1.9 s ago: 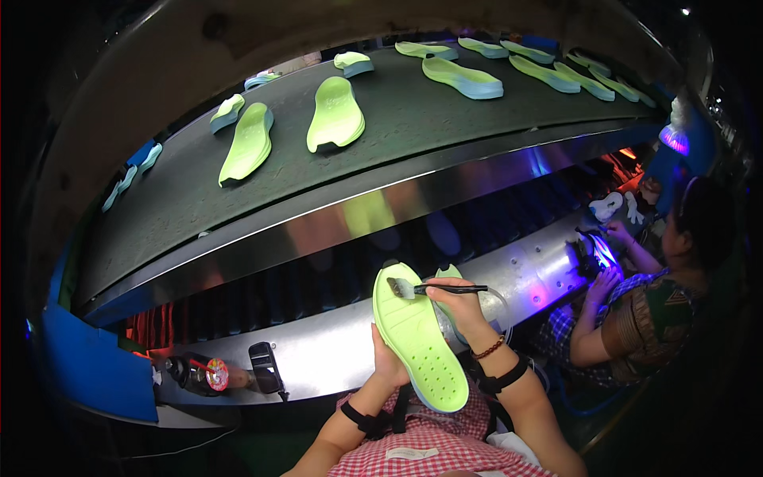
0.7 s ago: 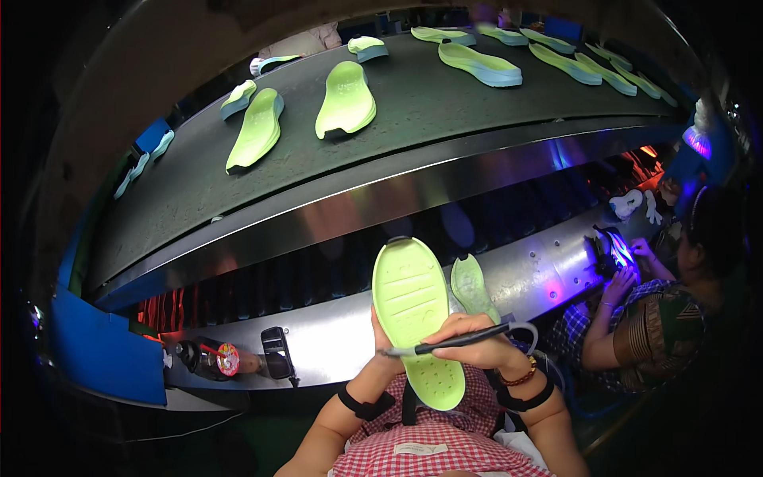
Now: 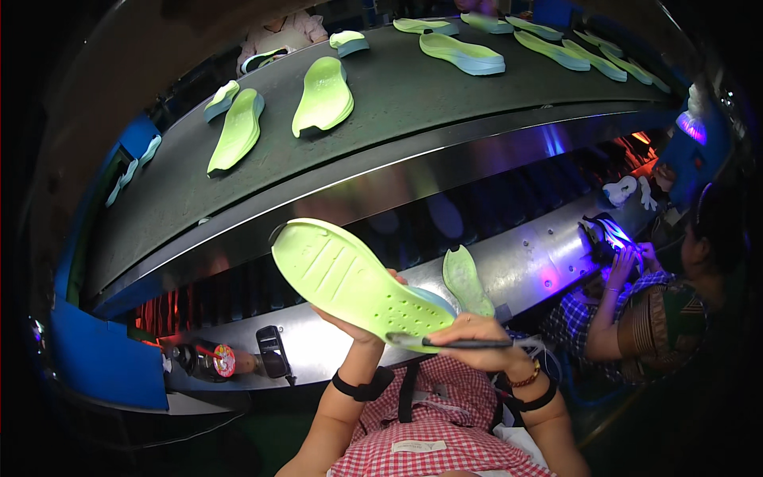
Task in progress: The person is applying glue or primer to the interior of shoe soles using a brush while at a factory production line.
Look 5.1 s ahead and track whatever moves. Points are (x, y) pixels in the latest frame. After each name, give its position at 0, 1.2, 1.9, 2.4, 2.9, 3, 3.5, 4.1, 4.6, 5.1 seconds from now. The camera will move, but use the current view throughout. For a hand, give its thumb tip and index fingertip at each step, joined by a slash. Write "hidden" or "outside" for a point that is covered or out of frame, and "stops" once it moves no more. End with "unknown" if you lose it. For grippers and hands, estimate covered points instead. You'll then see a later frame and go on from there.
green and blue shoe sole: (360, 290) (358, 327) (365, 325) (360, 327) (360, 326) (360, 325) (360, 325) (364, 321) (360, 322) (366, 313)
black-handled glue brush: (451, 343) (440, 355) (443, 350) (438, 349) (442, 350) (444, 350) (444, 351) (448, 346) (443, 343) (445, 338)
left hand: (310, 302)/(366, 260) (317, 327)/(346, 299) (333, 325)/(349, 299) (332, 324)/(350, 299) unknown
right hand: (445, 352)/(438, 340) (428, 364)/(424, 354) (430, 358)/(425, 349) (426, 357)/(421, 348) (428, 358)/(425, 349) (431, 359)/(429, 349) (435, 360)/(431, 349) (439, 353)/(436, 343) (429, 348)/(425, 340) (429, 346)/(425, 338)

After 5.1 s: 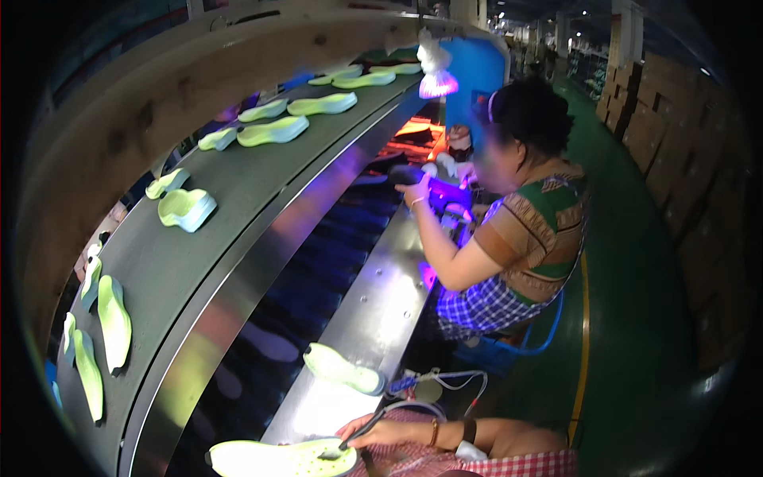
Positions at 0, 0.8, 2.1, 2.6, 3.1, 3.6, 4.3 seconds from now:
green and blue shoe sole: (281, 460) (281, 457) (213, 418) (215, 398) (285, 392) (314, 424) (303, 434)
black-handled glue brush: (358, 432) (356, 430) (340, 456) (328, 438) (362, 451) (373, 449) (346, 421)
left hand: (261, 459)/(271, 426) (259, 454)/(269, 421) (248, 467)/(254, 421) (248, 463)/(258, 419) (267, 441)/(289, 422) (283, 453)/(310, 438) outside/(273, 459)
right hand: (351, 447)/(344, 444) (350, 443)/(341, 440) (334, 465)/(317, 457) (331, 452)/(313, 446) (362, 461)/(343, 463) (375, 454)/(355, 460) (364, 432)/(345, 433)

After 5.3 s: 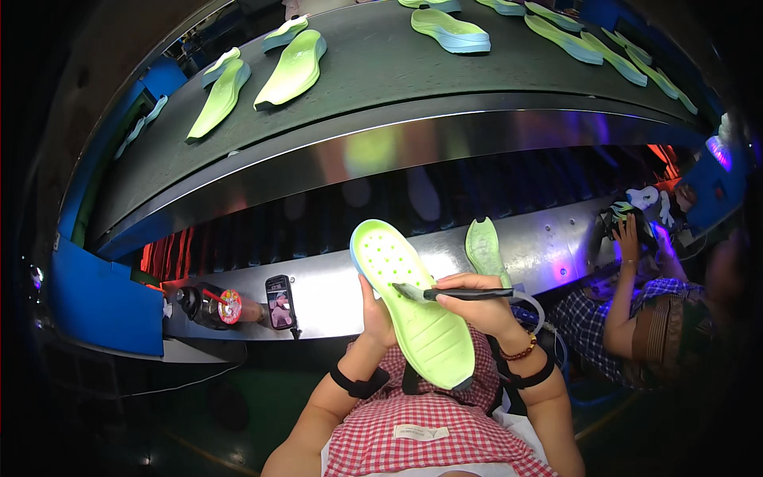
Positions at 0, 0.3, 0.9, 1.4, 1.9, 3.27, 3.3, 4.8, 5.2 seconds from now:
green and blue shoe sole: (412, 308) (371, 278) (362, 274) (348, 257) (359, 224) (454, 287) (457, 291) (441, 273) (436, 290)
black-handled glue brush: (453, 293) (448, 350) (455, 355) (468, 325) (445, 333) (465, 364) (460, 356) (456, 311) (470, 273)
left hand: (358, 274)/(409, 258) (319, 275)/(361, 246) (299, 271)/(350, 234) (278, 262)/(342, 215) (308, 314)/(372, 257) (385, 279)/(422, 281) (391, 283)/(424, 287) (387, 287)/(418, 287) (408, 296)/(431, 295)
right hand: (441, 301)/(437, 289) (443, 350)/(439, 344) (444, 360)/(437, 349) (463, 342)/(456, 328) (450, 343)/(442, 326) (460, 367)/(438, 365) (459, 365)/(438, 364) (454, 315)/(447, 303) (467, 276)/(472, 259)

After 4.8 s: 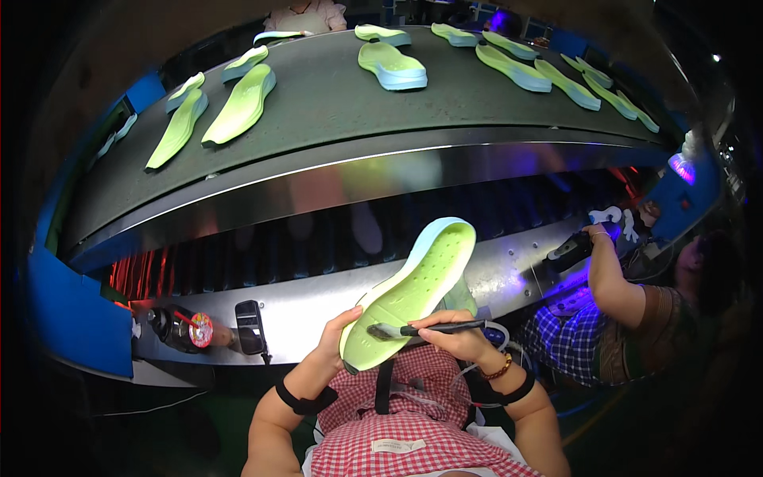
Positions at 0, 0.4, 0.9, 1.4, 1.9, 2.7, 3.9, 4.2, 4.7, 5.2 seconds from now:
green and blue shoe sole: (410, 295) (405, 311) (398, 296) (391, 273) (315, 79) stops
black-handled glue brush: (427, 329) (438, 294) (417, 348) (488, 298) (489, 301) (483, 308) (458, 297) (436, 281) (438, 309) (433, 326)
green and blue shoe sole: (392, 67) (392, 67) (392, 67) (392, 67) (392, 67) (380, 56) (415, 312) (420, 315) (400, 301) (408, 296)
left hand: (359, 308)/(388, 309) (378, 317)/(400, 316) (360, 305)/(386, 302) (333, 297)/(356, 288) (312, 121)/(346, 118) (411, 94)/(402, 87) (359, 294)/(409, 291) (370, 297)/(413, 291) (346, 286)/(395, 276) (348, 283)/(397, 270)
right hand: (425, 333)/(418, 322) (435, 297)/(438, 281) (432, 342)/(415, 341) (521, 296)/(498, 294) (523, 303)/(502, 297) (487, 316)/(489, 305) (455, 299)/(453, 290) (424, 284)/(424, 275) (427, 321)/(422, 308) (425, 337)/(417, 323)

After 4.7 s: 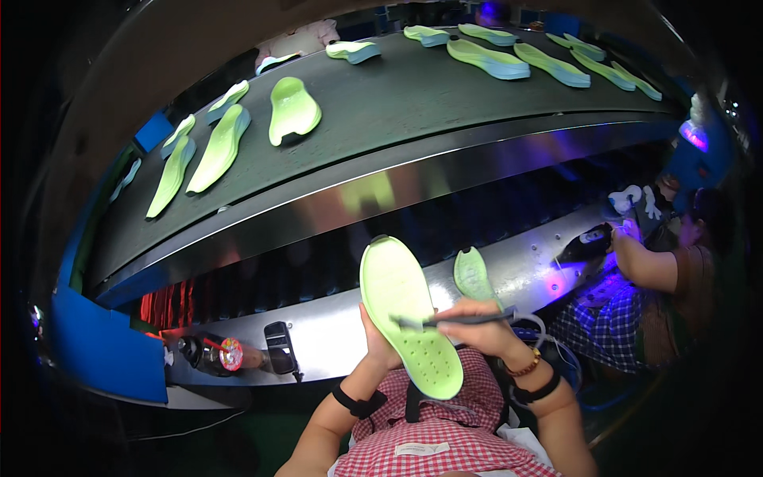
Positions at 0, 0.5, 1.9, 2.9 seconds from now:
black-handled glue brush: (453, 320) (447, 338) (468, 348) (445, 349)
green and blue shoe sole: (408, 317) (413, 314) (356, 281) (355, 317)
left hand: (361, 303)/(409, 289) (362, 301)/(410, 282) (295, 297)/(348, 249) (304, 328)/(329, 293)
right hand: (442, 333)/(437, 319) (439, 349)/(430, 336) (463, 360)/(453, 347) (436, 358)/(431, 347)

